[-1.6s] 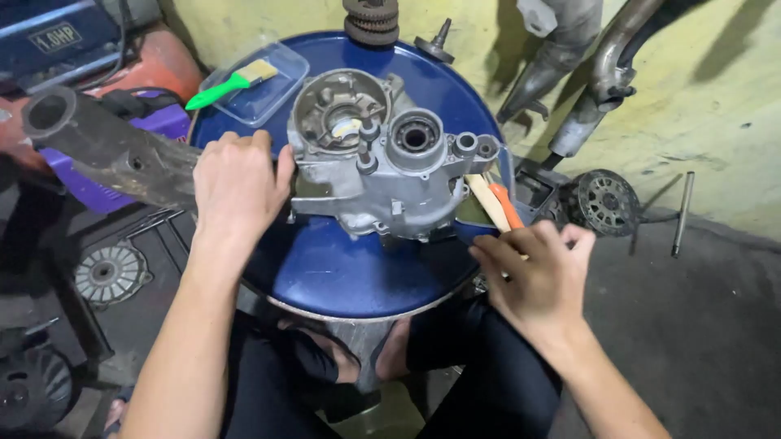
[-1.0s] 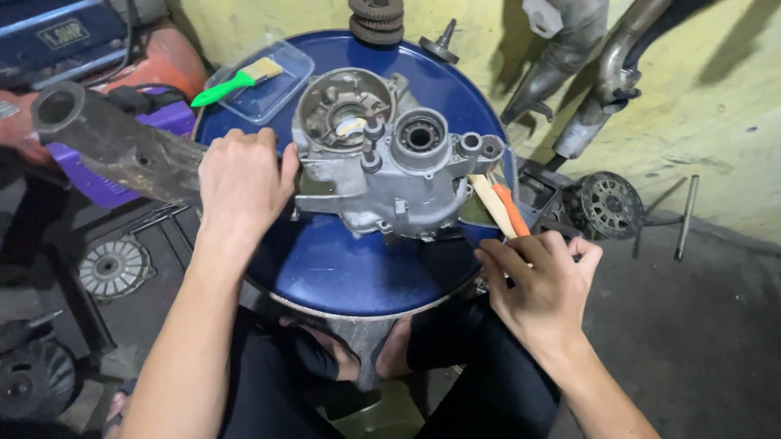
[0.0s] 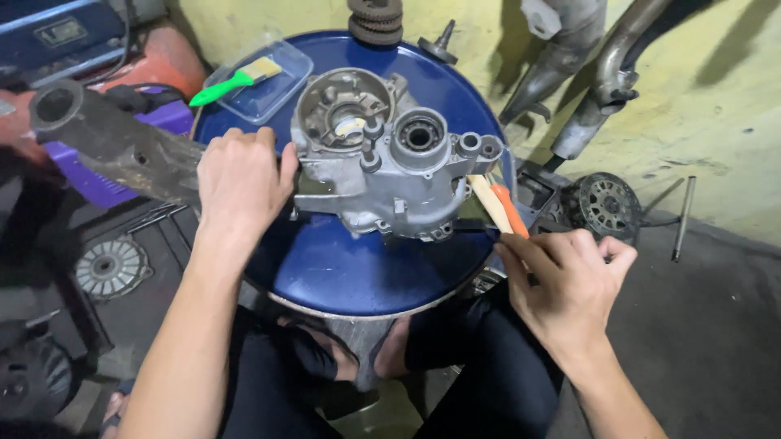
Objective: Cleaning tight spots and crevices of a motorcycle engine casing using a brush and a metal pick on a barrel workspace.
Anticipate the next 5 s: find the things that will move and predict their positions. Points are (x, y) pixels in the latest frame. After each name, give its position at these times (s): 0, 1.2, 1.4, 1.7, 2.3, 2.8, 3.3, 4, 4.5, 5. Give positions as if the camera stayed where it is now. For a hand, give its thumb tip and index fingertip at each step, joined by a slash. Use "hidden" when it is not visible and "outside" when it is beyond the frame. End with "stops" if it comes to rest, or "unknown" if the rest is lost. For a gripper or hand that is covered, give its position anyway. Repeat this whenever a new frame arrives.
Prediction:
small black wire brush: (483, 232) (459, 247) (458, 244) (448, 244) (487, 222) (453, 235) (489, 215) (469, 229) (467, 250) (447, 255)
right hand: (503, 238)/(505, 239) (477, 255)/(476, 257) (478, 252)/(476, 255) (459, 250)/(463, 253) (504, 222)/(507, 226) (466, 236)/(471, 236) (505, 218)/(509, 216) (482, 241)/(487, 238) (479, 260)/(484, 261) (462, 266)/(466, 287)

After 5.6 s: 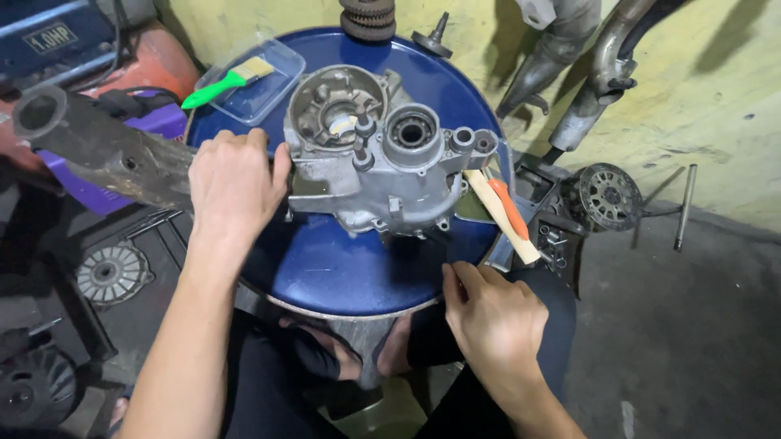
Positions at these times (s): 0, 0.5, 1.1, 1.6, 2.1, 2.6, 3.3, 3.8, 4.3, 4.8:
small black wire brush: (442, 251) (440, 249) (469, 249) (442, 236) (460, 223) (452, 233) (443, 238) (460, 222) (432, 222) (417, 224)
right hand: (453, 266)/(464, 297) (451, 255)/(455, 254) (487, 268)/(493, 270) (450, 238)/(465, 235) (477, 233)/(489, 231) (464, 237)/(472, 237) (457, 241)/(465, 238) (472, 226)/(483, 224) (445, 230)/(453, 227) (430, 240)/(425, 259)

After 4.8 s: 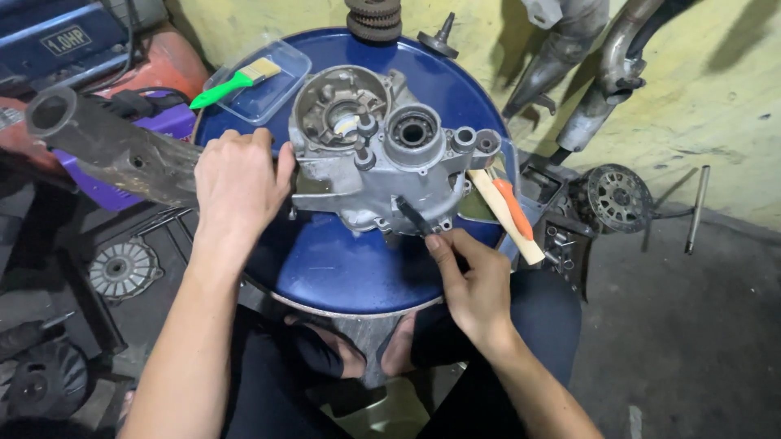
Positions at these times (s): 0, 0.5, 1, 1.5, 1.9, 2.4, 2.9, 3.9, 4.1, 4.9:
small black wire brush: (420, 222) (429, 249) (414, 213) (424, 241) (428, 203) (416, 258) (438, 192) (444, 187) (441, 215) (462, 189)
right hand: (433, 239)/(428, 257) (439, 263)/(434, 292) (426, 230)/(414, 253) (433, 257)/(422, 278) (439, 220)/(426, 241) (428, 274)/(427, 300) (449, 204)/(443, 217) (458, 199)/(466, 209) (456, 229)/(462, 236) (475, 198)/(482, 207)

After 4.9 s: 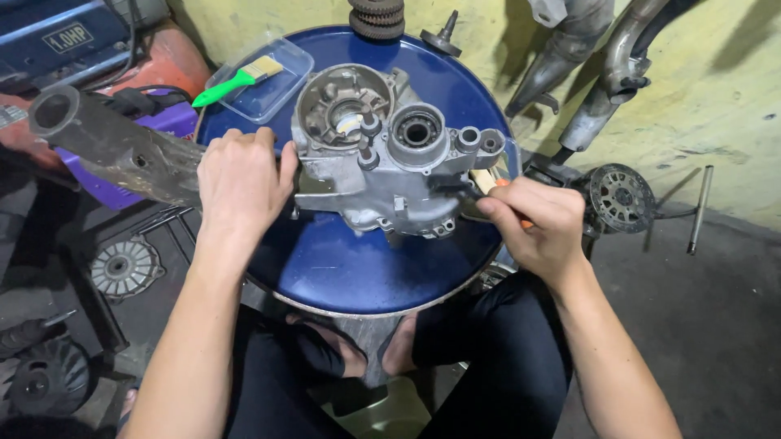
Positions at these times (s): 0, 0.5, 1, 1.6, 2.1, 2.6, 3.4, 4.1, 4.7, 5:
small black wire brush: (465, 191) (469, 231) (459, 190) (452, 235) (441, 225) (429, 248) (413, 245) (415, 245) (431, 253) (433, 250)
right hand: (478, 201)/(485, 209) (484, 239)/(497, 250) (472, 195)/(481, 209) (467, 242)/(483, 251) (454, 231)/(466, 237) (447, 259)/(461, 264) (425, 260)/(443, 270) (424, 256)/(444, 271) (445, 266)/(463, 290) (448, 266)/(467, 286)

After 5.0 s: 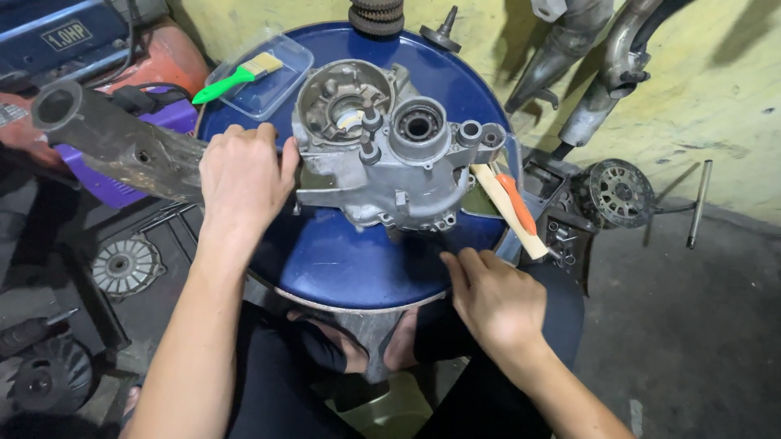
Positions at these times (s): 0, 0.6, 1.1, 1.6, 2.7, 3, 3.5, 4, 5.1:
small black wire brush: (434, 244) (422, 244) (459, 252) (419, 239) (430, 244) (437, 241) (442, 241) (443, 246) (423, 247)
right hand: (449, 259)/(468, 279) (434, 257)/(454, 275) (474, 260)/(494, 285) (430, 251)/(451, 261) (449, 250)/(463, 253) (457, 248)/(471, 251) (461, 247)/(475, 248) (459, 256)/(473, 257) (434, 259)/(451, 269)

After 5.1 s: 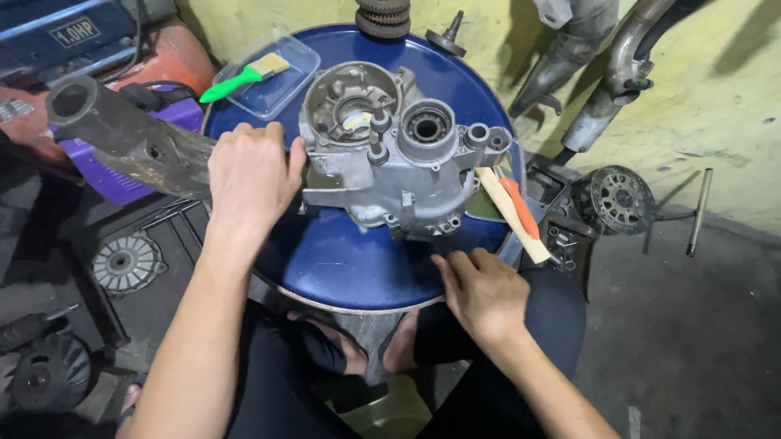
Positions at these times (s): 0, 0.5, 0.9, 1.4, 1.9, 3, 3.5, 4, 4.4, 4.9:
small black wire brush: (428, 248) (427, 230) (422, 236) (425, 221) (424, 241) (430, 239) (437, 224) (432, 236) (438, 225) (431, 238)
right hand: (439, 260)/(456, 270) (438, 244)/(455, 249) (430, 253)/(448, 258) (439, 236)/(457, 235) (433, 254)/(455, 262) (443, 250)/(465, 259) (450, 234)/(472, 245) (446, 245)/(466, 255) (453, 236)/(475, 249) (444, 249)/(468, 259)

